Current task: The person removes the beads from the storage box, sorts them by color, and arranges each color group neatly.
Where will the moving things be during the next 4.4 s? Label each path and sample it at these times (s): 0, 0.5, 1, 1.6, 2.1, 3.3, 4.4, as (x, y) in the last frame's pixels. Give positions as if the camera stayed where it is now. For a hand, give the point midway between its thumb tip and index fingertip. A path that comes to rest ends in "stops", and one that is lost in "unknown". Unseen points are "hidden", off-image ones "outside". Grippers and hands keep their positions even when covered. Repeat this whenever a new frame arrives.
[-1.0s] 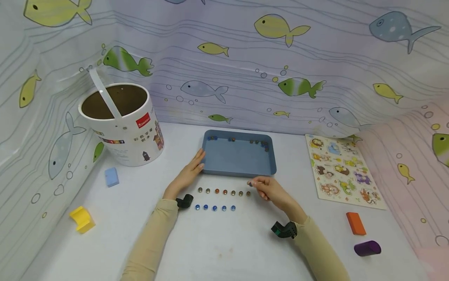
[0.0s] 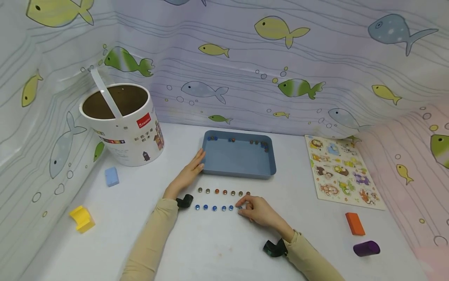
blue glass bead: hidden hidden hidden hidden hidden (246, 144) (250, 167)
right hand: (233, 211) (245, 172) (249, 143) (252, 134) (255, 132) (242, 145) (247, 167)

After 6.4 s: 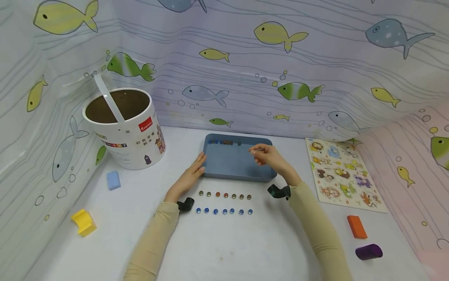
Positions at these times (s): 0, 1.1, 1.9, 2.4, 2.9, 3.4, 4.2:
olive-brown glass bead: hidden (239, 144) (244, 151) (253, 163) (261, 192) (257, 198) (257, 198)
right hand: (247, 153) (235, 143) (241, 149) (251, 166) (257, 194) (251, 200) (254, 160)

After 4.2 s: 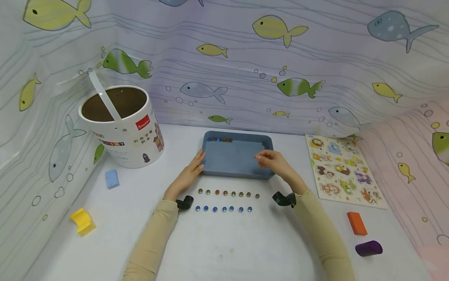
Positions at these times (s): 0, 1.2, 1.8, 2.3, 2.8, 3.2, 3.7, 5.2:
olive-brown glass bead: hidden hidden hidden (236, 141) (240, 144) (246, 145) (263, 170) (266, 197)
right hand: (253, 158) (248, 132) (246, 131) (233, 142) (236, 144) (242, 146) (258, 171) (266, 175)

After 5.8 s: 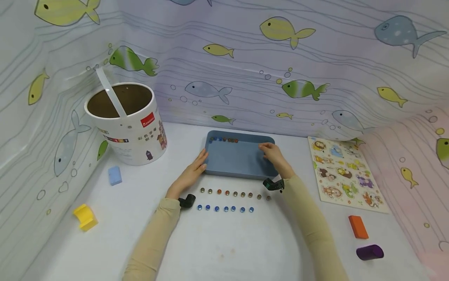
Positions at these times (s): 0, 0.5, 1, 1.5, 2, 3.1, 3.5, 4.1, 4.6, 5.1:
blue glass bead: hidden hidden (239, 142) (242, 145) (250, 152) (260, 210) stops
right hand: (256, 146) (248, 140) (235, 140) (239, 147) (248, 151) (254, 213) (253, 212) (251, 172) (241, 145) (233, 140)

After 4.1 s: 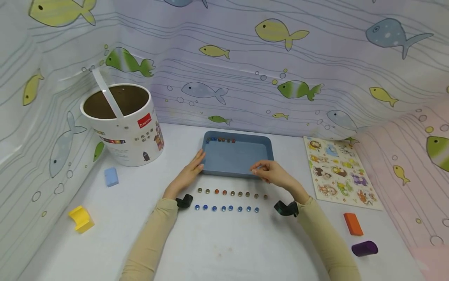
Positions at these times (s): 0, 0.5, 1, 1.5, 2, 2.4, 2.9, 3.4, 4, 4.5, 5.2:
olive-brown glass bead: hidden hidden hidden hidden hidden (223, 142) (225, 143) (236, 142) (263, 157) (275, 186) (273, 197)
right hand: (248, 172) (237, 145) (229, 140) (228, 142) (225, 146) (221, 143) (222, 144) (231, 145) (260, 158) (271, 186) (268, 200)

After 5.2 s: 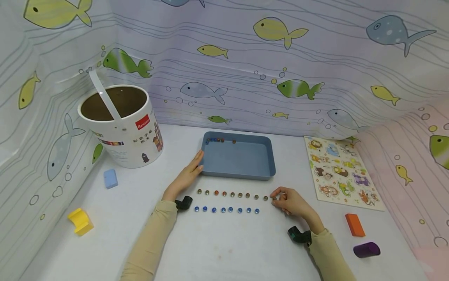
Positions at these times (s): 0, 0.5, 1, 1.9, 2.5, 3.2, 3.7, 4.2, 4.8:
amber-brown glass bead: (234, 141) (234, 141) (234, 141) (234, 141) (234, 141) (237, 146) (253, 143) (270, 155) (287, 186)
right hand: (268, 201) (274, 191) (264, 161) (234, 135) (230, 138) (234, 146) (250, 143) (267, 156) (283, 187)

